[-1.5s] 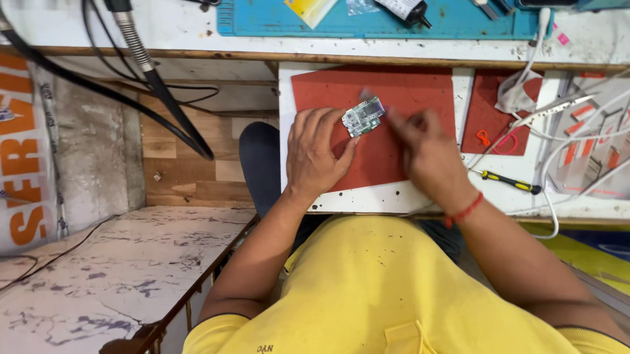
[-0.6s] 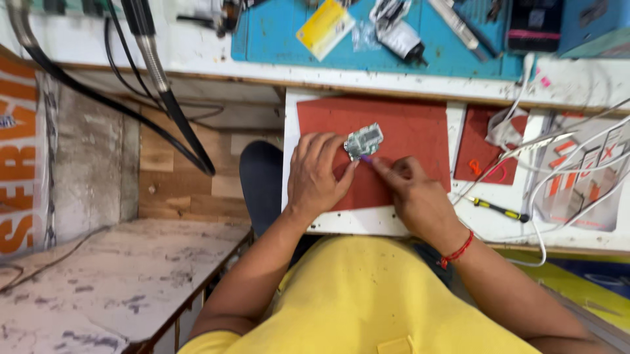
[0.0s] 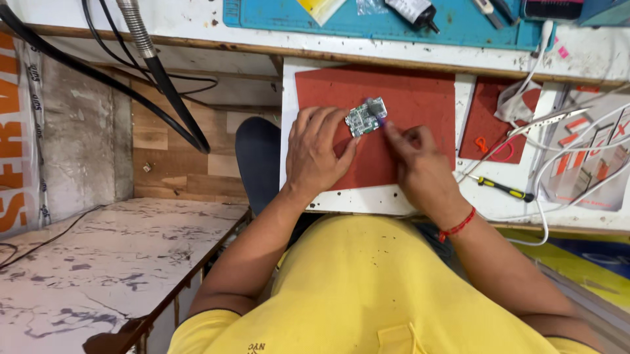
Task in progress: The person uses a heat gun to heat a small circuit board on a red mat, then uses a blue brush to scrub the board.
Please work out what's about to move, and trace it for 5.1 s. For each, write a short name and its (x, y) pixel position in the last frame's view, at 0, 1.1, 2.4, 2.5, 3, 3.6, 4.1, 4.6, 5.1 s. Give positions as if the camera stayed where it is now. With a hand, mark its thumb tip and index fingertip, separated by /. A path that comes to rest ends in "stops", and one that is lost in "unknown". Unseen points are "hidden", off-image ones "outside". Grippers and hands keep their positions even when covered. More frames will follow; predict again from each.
purple and teal toothbrush: (383, 122) (385, 110) (378, 135) (392, 118) (396, 112) (376, 129) (395, 116) (388, 117) (385, 120)

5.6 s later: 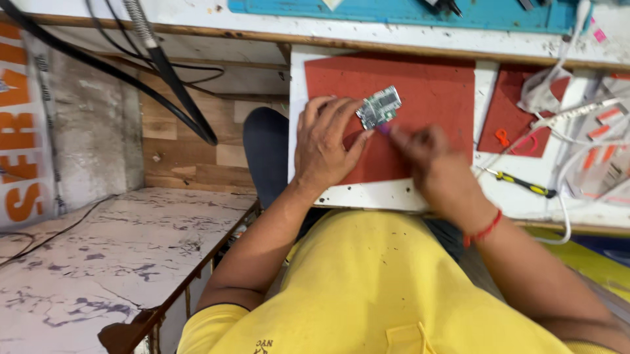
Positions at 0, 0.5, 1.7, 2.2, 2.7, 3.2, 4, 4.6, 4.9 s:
purple and teal toothbrush: (386, 130) (381, 129) (401, 110) (386, 121) (396, 99) (390, 95) (390, 103) (375, 125) (389, 105)
right hand: (424, 153)/(402, 120) (421, 150)/(398, 120) (423, 141)/(400, 112) (412, 146)/(392, 116) (419, 133)/(400, 101) (408, 131)/(394, 101) (413, 142)/(392, 108) (403, 146)/(384, 120) (413, 144)/(391, 112)

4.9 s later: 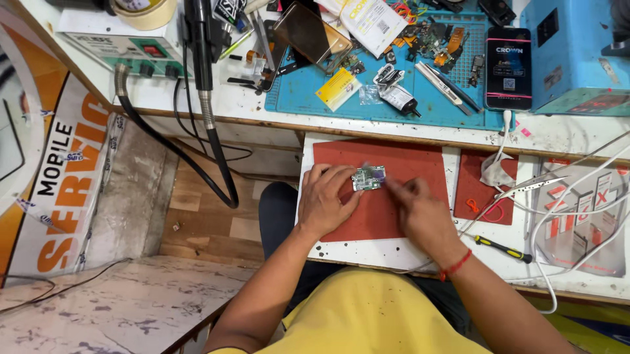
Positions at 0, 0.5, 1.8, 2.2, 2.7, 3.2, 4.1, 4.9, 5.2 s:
purple and teal toothbrush: (382, 179) (388, 175) (387, 185) (393, 177) (393, 178) (392, 176) (393, 178) (378, 189) (373, 194)

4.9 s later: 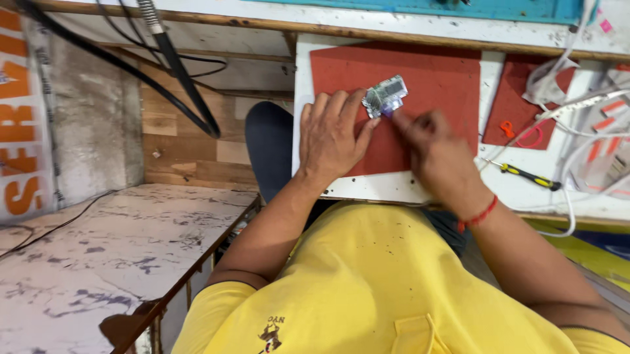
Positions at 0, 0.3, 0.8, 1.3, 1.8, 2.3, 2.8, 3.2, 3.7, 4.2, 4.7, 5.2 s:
purple and teal toothbrush: (390, 113) (384, 120) (389, 119) (388, 116) (401, 112) (397, 100) (407, 86) (398, 111) (401, 101) (409, 88) (399, 106) (388, 117)

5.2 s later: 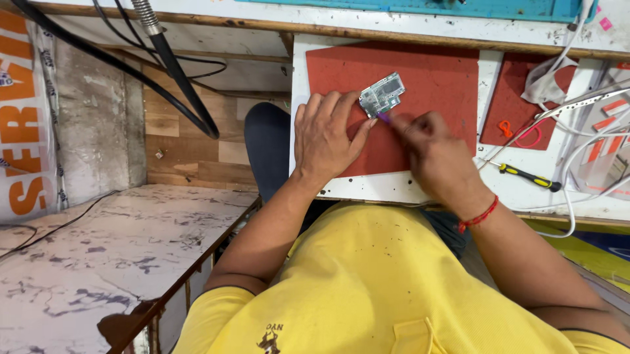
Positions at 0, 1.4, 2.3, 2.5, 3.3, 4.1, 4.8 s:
purple and teal toothbrush: (385, 118) (411, 107) (414, 110) (400, 112) (403, 94) (400, 101) (405, 92)
right hand: (414, 144)/(396, 115) (433, 139)/(425, 100) (430, 135)/(416, 99) (429, 148)/(410, 109) (424, 137)/(407, 99) (421, 137)/(402, 104) (423, 135)/(404, 99)

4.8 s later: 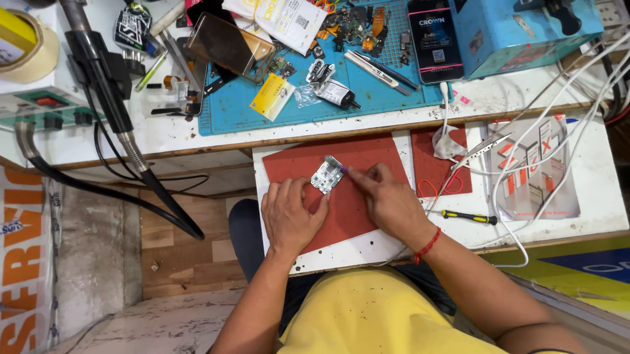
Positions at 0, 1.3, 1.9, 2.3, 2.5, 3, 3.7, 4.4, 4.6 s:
purple and teal toothbrush: (345, 169) (350, 203) stops
blue pen: (572, 120) hidden (612, 147) outside outside (628, 101) (617, 74) outside outside
grey and orange printed booklet: (533, 169) (533, 169) (548, 165) (552, 164) (555, 158) stops
right hand: (366, 199)/(342, 176) (566, 135)/(568, 133) (609, 159)/(615, 154) outside outside (614, 127)/(620, 114) (611, 96)/(610, 90) outside outside

